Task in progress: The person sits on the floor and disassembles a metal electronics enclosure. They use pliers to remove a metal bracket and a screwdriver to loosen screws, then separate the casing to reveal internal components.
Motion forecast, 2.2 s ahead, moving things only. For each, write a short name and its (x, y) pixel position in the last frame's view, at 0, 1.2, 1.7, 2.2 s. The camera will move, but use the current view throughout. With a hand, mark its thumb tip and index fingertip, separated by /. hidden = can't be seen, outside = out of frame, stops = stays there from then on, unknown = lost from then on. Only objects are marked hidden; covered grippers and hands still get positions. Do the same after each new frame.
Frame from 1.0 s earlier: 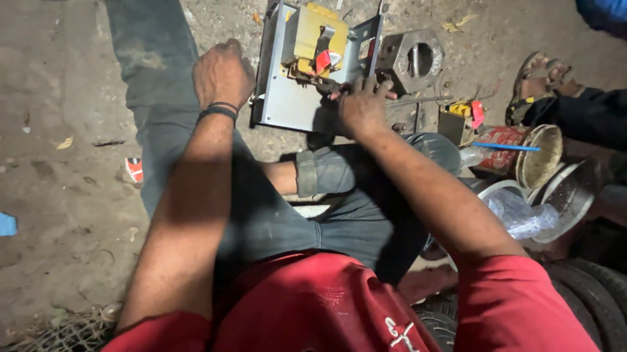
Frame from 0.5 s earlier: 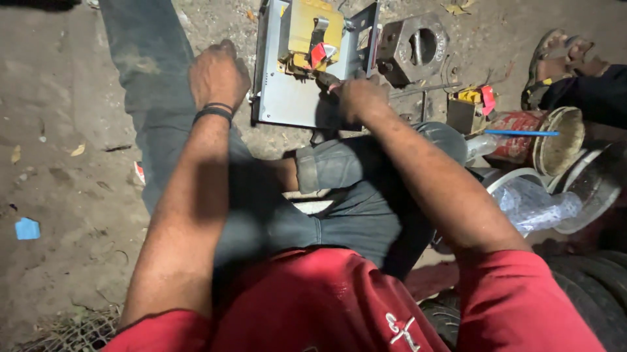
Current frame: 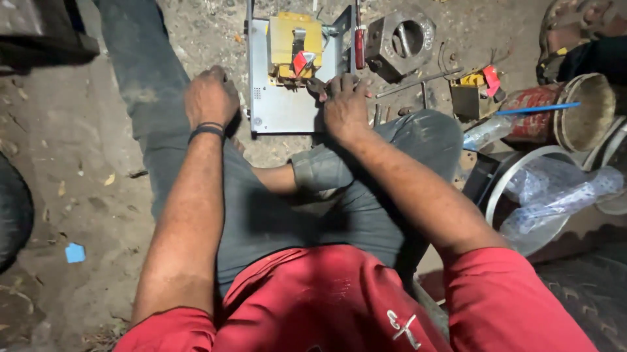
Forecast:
red-handled pliers: (333, 96) (323, 127) stops
left hand: (229, 81)/(223, 76) (98, 147)/(74, 132) unknown
right hand: (332, 103)/(333, 88) (605, 156)/(626, 146) unknown

